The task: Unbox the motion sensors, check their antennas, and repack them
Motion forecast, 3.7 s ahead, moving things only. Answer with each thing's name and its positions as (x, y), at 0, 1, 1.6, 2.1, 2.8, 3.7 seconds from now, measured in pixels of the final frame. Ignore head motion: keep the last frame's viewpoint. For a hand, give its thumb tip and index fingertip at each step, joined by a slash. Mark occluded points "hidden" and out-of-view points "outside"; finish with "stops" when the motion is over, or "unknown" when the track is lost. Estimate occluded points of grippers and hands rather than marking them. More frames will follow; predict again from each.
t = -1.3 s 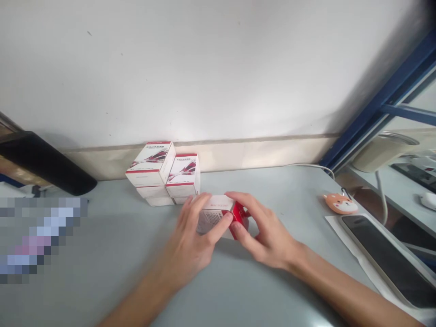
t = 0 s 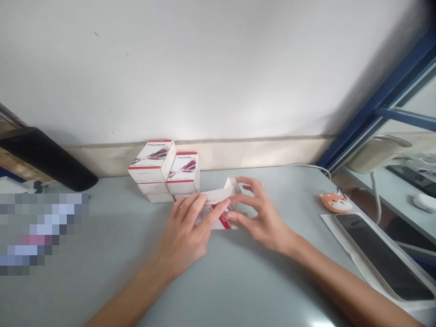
red and white cardboard box: (217, 211) (216, 204) (215, 203) (220, 208) (217, 214) (187, 222)
white motion sensor in plastic bag: hidden hidden hidden (238, 195) hidden (232, 216)
small white mounting bracket: (230, 210) (255, 190) (255, 190) (255, 190) (255, 190) hidden
small packet of screws: hidden hidden (250, 195) (265, 186) (265, 186) hidden
left hand: (202, 217)/(225, 203) (198, 214)/(218, 193) (196, 216)/(220, 195) (203, 220)/(226, 202) (217, 224)/(226, 207) (226, 225)/(226, 201)
right hand: (227, 216)/(225, 207) (230, 228)/(221, 216) (247, 198)/(248, 197) (267, 181)/(261, 177) (239, 209)/(240, 211) (264, 181)/(257, 189)

